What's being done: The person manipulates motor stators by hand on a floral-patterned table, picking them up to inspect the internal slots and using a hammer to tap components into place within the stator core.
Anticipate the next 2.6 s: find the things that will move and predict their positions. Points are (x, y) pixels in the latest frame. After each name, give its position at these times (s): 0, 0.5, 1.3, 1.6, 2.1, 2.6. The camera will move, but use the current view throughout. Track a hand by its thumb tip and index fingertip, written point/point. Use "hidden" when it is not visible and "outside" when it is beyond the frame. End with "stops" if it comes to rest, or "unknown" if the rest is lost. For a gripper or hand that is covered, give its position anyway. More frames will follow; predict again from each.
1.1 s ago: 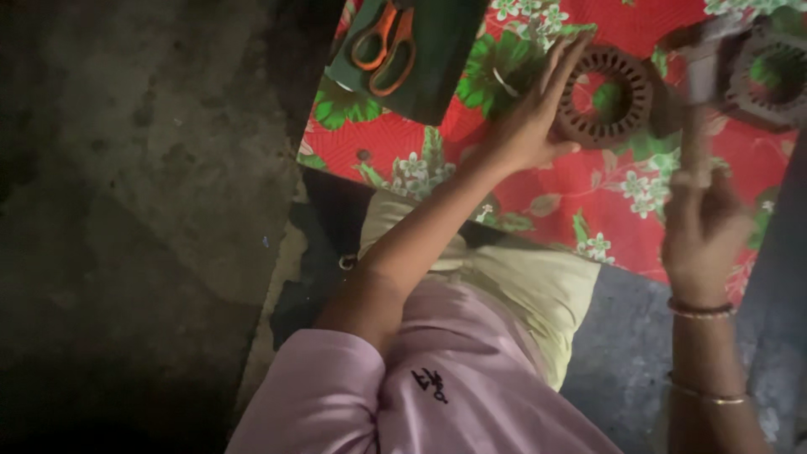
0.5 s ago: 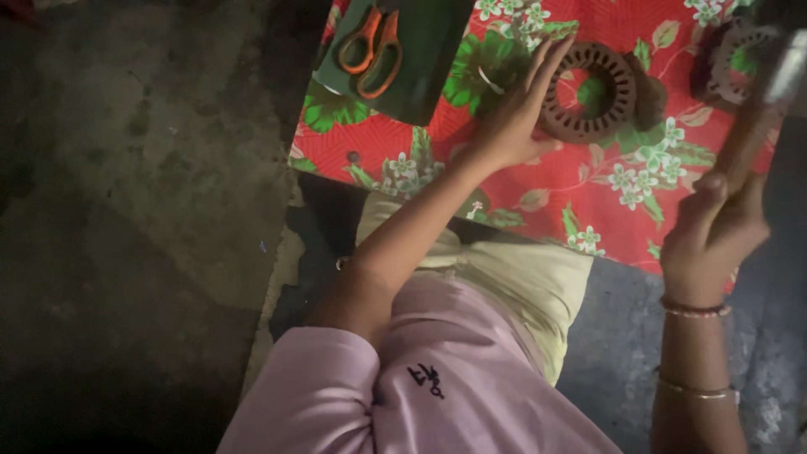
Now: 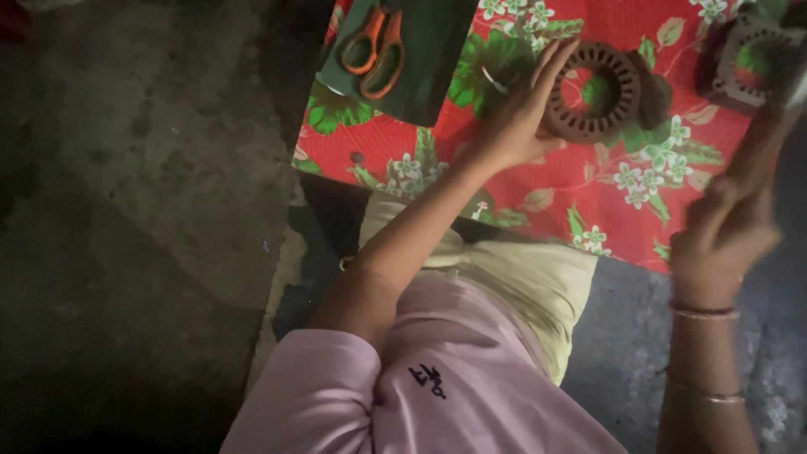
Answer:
hammer with wooden handle: (760, 145) (696, 125) (745, 89) (595, 129) (612, 129) (657, 91)
left hand: (564, 145)/(567, 42) (565, 151)/(569, 40) (570, 148)/(560, 38) (570, 141)/(553, 31) (561, 139)/(560, 33) (551, 136)/(566, 31)
right hand: (702, 190)/(696, 191) (648, 178)/(646, 180) (717, 140)/(700, 157) (603, 171)/(597, 168) (621, 170)/(614, 174) (661, 141)/(663, 155)

